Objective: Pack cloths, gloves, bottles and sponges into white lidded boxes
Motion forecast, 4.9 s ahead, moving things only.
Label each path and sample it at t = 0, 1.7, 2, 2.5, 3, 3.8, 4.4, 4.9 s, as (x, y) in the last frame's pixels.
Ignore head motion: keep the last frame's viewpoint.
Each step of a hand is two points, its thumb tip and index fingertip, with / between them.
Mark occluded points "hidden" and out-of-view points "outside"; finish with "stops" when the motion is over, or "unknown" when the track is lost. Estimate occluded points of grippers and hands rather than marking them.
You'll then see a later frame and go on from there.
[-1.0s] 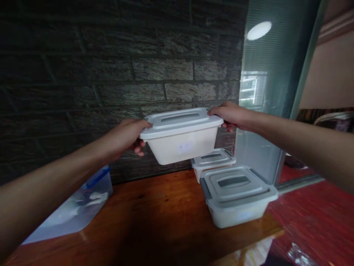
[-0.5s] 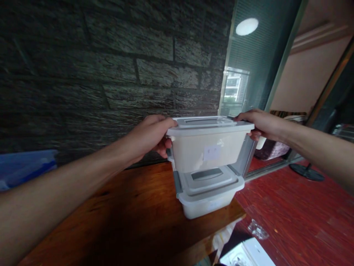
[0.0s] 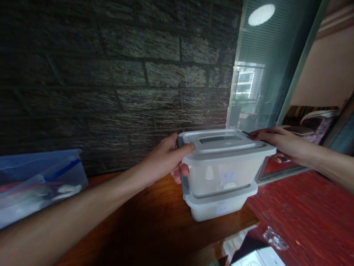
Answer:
large white lidded box: (224, 163) (223, 166) (222, 170) (159, 172) stops
small white box: (193, 162) (193, 162) (193, 162) (193, 162) (181, 165) (117, 187) (122, 197) (110, 204)
small white lid with grey handle: (193, 150) (193, 150) (193, 150) (193, 150) (179, 149) (124, 167) (128, 176) (116, 183)
left hand: (196, 147)/(192, 148) (196, 154)/(192, 153) (195, 154)/(191, 154) (174, 141)/(173, 145) (179, 152)/(180, 159) (102, 174)/(105, 178) (91, 183)/(96, 178) (79, 190)/(88, 191)
right hand: (250, 138)/(252, 145) (248, 144)/(253, 155) (247, 144)/(250, 154) (249, 122)/(248, 126) (135, 259)/(133, 256) (131, 176)/(133, 165) (147, 168)/(153, 169) (142, 175)/(146, 185)

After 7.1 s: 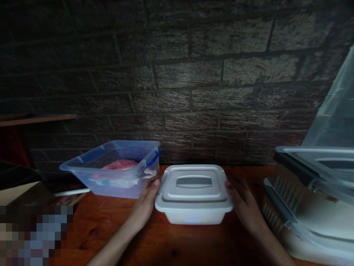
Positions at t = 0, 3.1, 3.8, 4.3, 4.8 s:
pink cloth with grey trim: (119, 166) (119, 166) (118, 167) (115, 155) (134, 133)
left hand: (159, 179)/(165, 178) (148, 139)/(155, 139) (120, 168)/(120, 164) (120, 149)/(119, 145) unknown

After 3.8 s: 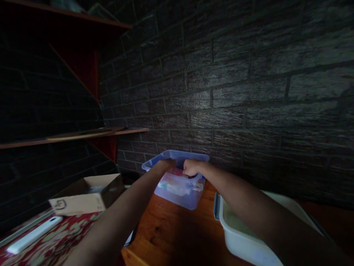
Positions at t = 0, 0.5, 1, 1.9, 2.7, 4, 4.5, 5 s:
pink cloth with grey trim: (177, 172) (176, 161) (209, 146) (283, 182) (280, 171) (273, 173) (268, 177) (270, 178)
left hand: (177, 173)/(176, 170) (178, 157)/(177, 153) unknown
right hand: (184, 175)/(185, 172) (184, 166)/(185, 162) (208, 154)/(213, 148) (301, 147)/(289, 153) (324, 138)/(318, 143) (325, 136)/(314, 149) (317, 138)/(317, 152) (310, 141)/(308, 155)

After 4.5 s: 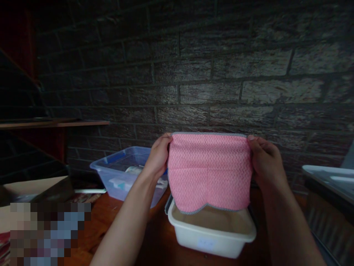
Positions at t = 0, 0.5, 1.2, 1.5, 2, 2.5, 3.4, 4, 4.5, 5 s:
pink cloth with grey trim: (209, 171) (212, 172) (208, 159) (202, 161) (203, 158) (208, 154) (207, 154) (208, 151) (213, 151) (209, 147)
left hand: (175, 139)/(176, 140) (178, 135)/(176, 148) (170, 136)/(173, 139) (170, 138)/(171, 140) (171, 136)/(171, 141) (172, 132)/(174, 139) (171, 132)/(174, 139) (168, 132)/(171, 133) (171, 133)/(174, 136) (166, 132)/(170, 135)
right hand: (249, 136)/(249, 148) (246, 139)/(245, 150) (246, 139)/(243, 149) (245, 141)/(243, 147) (250, 137)/(242, 144) (253, 136)/(245, 144) (252, 136)/(247, 147) (247, 138)/(247, 137) (254, 136)/(252, 136) unknown

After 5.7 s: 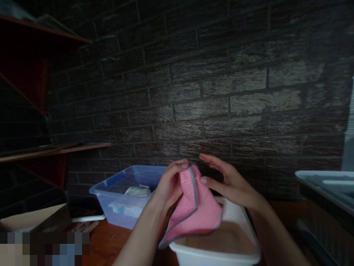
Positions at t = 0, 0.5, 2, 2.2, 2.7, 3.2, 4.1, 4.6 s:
pink cloth with grey trim: (194, 207) (216, 202) (206, 177) (206, 173) (203, 180) (200, 182) (206, 172) (206, 174)
left hand: (189, 167)/(186, 171) (210, 178)/(207, 167) (173, 153)/(175, 153) (172, 153)/(172, 148) (171, 153)/(170, 148) (170, 154)/(169, 149) (180, 161)/(175, 150) (177, 159)/(176, 155)
right hand: (204, 181)/(201, 156) (213, 162)/(216, 172) (240, 146)/(236, 153) (240, 146)/(237, 153) (239, 147)/(237, 160) (235, 149)/(231, 159) (231, 153)/(239, 140) (234, 154)/(239, 145)

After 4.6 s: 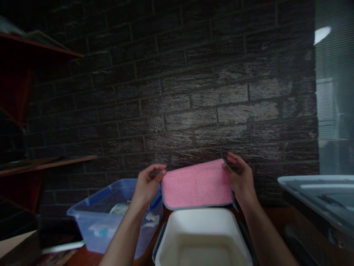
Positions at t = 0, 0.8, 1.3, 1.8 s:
pink cloth with grey trim: (197, 186) (194, 186) (198, 185) (193, 193)
left hand: (168, 171)/(166, 168) (170, 178)/(171, 172) (170, 179)/(176, 178) (169, 181)/(175, 172)
right hand: (223, 164)/(227, 154) (219, 170)/(215, 167) (219, 166)/(218, 164) (203, 177)/(201, 168)

